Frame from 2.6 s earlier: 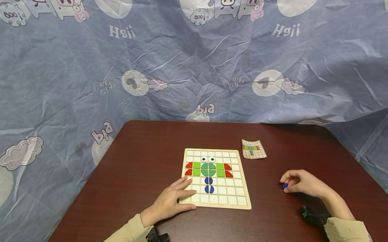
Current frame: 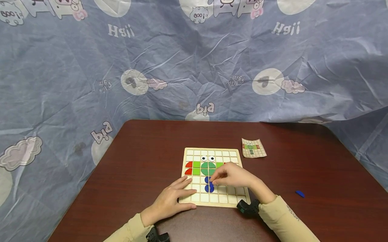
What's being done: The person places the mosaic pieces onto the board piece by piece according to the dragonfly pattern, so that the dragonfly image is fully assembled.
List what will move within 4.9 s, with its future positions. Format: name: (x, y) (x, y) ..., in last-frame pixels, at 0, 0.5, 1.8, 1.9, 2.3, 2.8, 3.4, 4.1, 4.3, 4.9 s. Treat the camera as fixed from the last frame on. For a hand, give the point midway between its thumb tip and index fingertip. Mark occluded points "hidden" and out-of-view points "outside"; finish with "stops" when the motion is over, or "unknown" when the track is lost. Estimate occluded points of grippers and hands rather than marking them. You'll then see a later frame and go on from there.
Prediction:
blue semicircle mosaic piece: (211, 184) (206, 193) (207, 198) stops
right hand: (216, 184) (211, 192) (211, 197) (211, 197) (211, 197) (210, 189) (229, 180) (261, 173) (270, 173) (291, 178)

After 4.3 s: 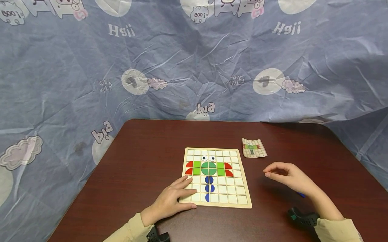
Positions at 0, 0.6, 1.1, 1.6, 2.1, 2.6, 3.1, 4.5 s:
blue semicircle mosaic piece: (302, 195) (302, 195) (302, 195) (300, 193) (300, 192) (298, 191) stops
right hand: (270, 174) (291, 178) (304, 180) (306, 186) (305, 188) (306, 190) (305, 190) (301, 191)

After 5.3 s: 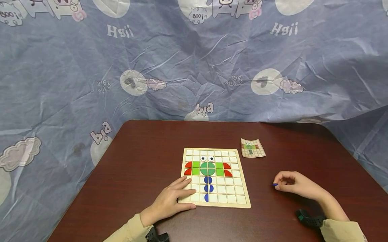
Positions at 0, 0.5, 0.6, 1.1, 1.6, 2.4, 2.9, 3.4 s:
blue semicircle mosaic piece: (275, 185) (249, 181) (244, 181) (227, 184) (218, 191) (211, 198) (211, 198) hidden
right hand: (281, 186) (253, 182) (249, 182) (230, 184) (221, 189) (215, 197) (214, 197) unknown

